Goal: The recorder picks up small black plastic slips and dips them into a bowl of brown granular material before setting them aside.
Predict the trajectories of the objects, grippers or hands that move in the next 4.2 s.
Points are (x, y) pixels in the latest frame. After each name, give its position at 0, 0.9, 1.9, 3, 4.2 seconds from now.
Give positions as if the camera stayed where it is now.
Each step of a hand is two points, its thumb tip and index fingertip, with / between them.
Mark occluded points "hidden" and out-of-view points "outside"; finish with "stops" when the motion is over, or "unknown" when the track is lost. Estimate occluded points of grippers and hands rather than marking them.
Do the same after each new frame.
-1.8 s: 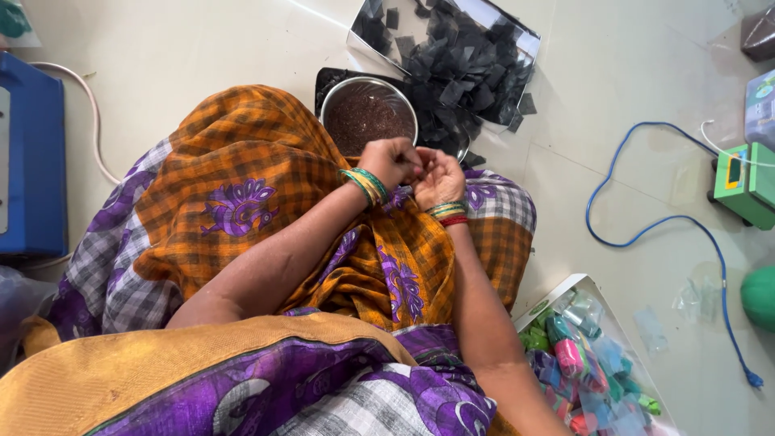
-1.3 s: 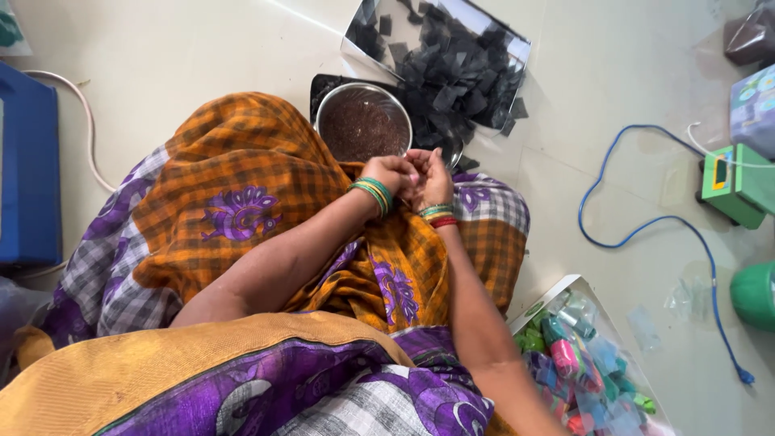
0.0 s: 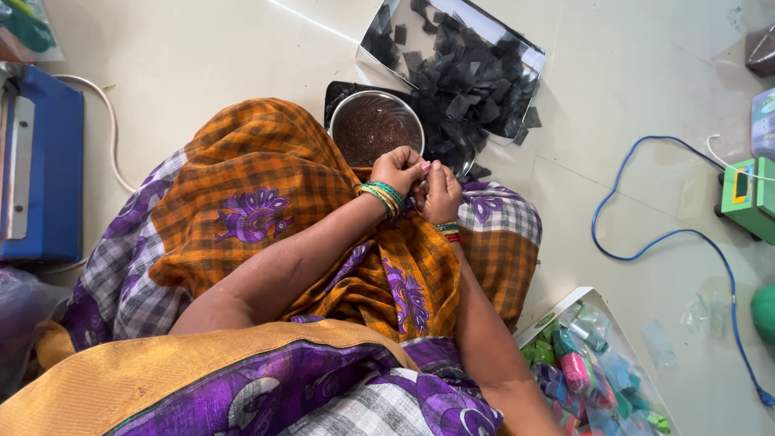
left hand: (428, 164)/(422, 168) (421, 160)/(410, 168) (361, 70)/(344, 75) (427, 132)/(425, 138) (395, 136)/(390, 138)
right hand: (439, 163)/(426, 175) (424, 167)/(424, 170) (443, 161)/(416, 177) (475, 160)/(474, 155) (505, 136)/(528, 121)

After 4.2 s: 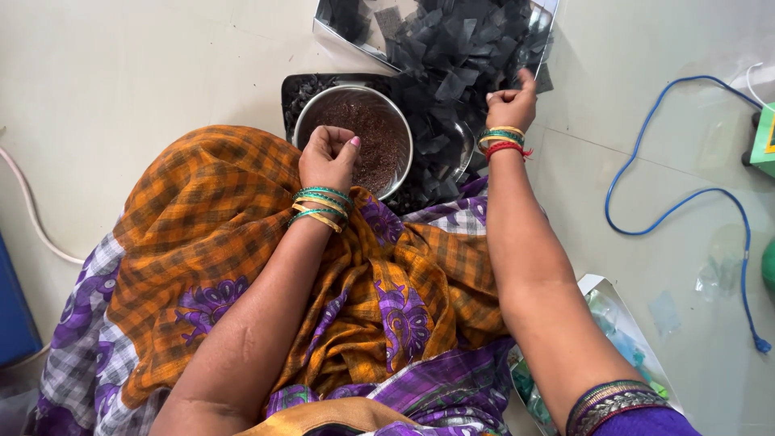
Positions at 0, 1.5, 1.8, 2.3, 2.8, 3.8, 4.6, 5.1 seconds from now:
small translucent black plastic slip: hidden (389, 160) (387, 160) (375, 152) (525, 158) (505, 120) (342, 116) (339, 112)
left hand: (355, 138)/(350, 140) (383, 145)/(364, 160) (370, 137)/(358, 145) (368, 133)/(356, 129) (349, 137)/(342, 133) (356, 136)/(355, 132) (330, 112)/(319, 101) (328, 118)/(327, 106)
right hand: (492, 93)/(519, 72) (402, 152)/(405, 152) (415, 153)/(414, 150) (402, 154)/(408, 145) (549, 154)/(545, 151) (516, 136)/(518, 130) (365, 164)/(361, 157) (349, 157)/(358, 161)

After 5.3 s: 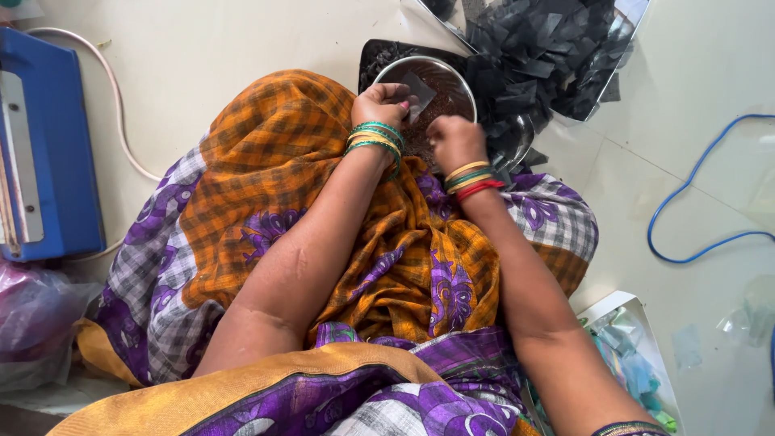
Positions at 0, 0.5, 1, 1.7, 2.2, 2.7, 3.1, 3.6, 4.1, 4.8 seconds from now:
small translucent black plastic slip: (418, 93) (422, 122) (424, 119) (439, 151) (440, 163) (445, 157) (442, 160) (440, 155) (442, 156) (434, 154)
left hand: (406, 101)/(407, 87) (414, 116)/(417, 101) (411, 117)/(417, 101) (423, 151)/(436, 139) (428, 161)/(434, 150) (428, 151)/(432, 145) (433, 156)/(436, 146) (437, 157)/(438, 147) (440, 157)/(435, 140) (431, 142)/(427, 124)
right hand: (436, 133)/(432, 132) (432, 104)/(422, 99) (440, 105)/(424, 96) (455, 146)/(449, 139) (453, 156)/(455, 150) (451, 167)/(453, 145) (452, 158)/(452, 152) (446, 157)/(450, 148) (449, 159)/(444, 150) (440, 153)/(444, 152)

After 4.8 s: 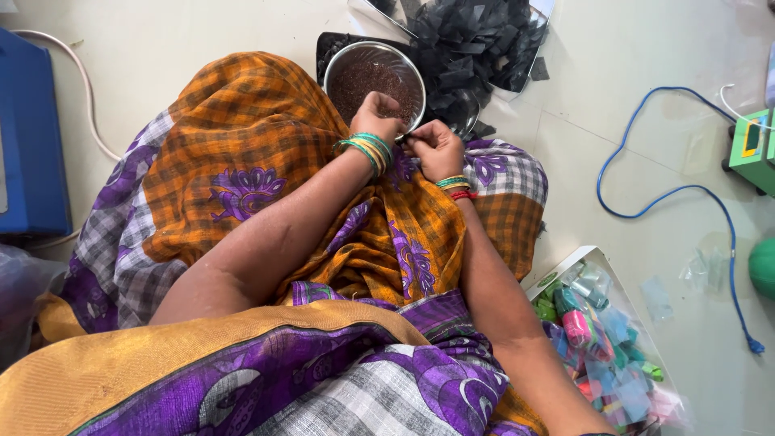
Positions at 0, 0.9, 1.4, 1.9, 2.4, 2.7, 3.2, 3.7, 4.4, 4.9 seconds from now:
small translucent black plastic slip: (404, 137) (421, 131) (413, 138) (413, 133) (419, 120) (417, 119) (407, 133) (415, 130) hidden hidden
left hand: (401, 125)/(396, 110) (413, 128)/(411, 125) (412, 134)/(403, 128) (411, 141)/(419, 133) (414, 123)/(423, 120) (414, 117)/(420, 116) (405, 137)/(405, 140) (413, 132)/(412, 128) (420, 138)/(420, 134) (442, 167)/(438, 166)
right hand: (411, 136)/(413, 135) (423, 135)/(436, 115) (414, 142)/(411, 131) (421, 132)/(424, 129) (417, 128)/(420, 128) (413, 136)/(413, 138) (414, 136)/(409, 125) (424, 129)/(421, 125) (456, 113)/(427, 116) (478, 115)/(431, 107)

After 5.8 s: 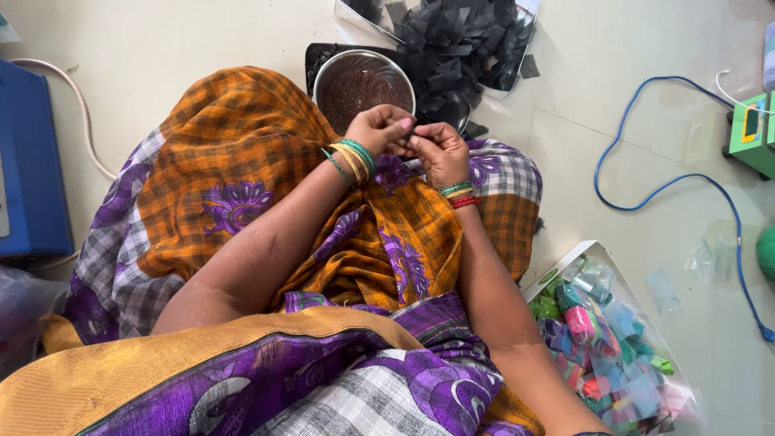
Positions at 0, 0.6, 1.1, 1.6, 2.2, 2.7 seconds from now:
left hand: (409, 127)/(411, 121) (410, 143)/(410, 135) (409, 147)/(417, 137) (400, 136)/(400, 135) (402, 126)/(401, 124) (407, 134)/(410, 124)

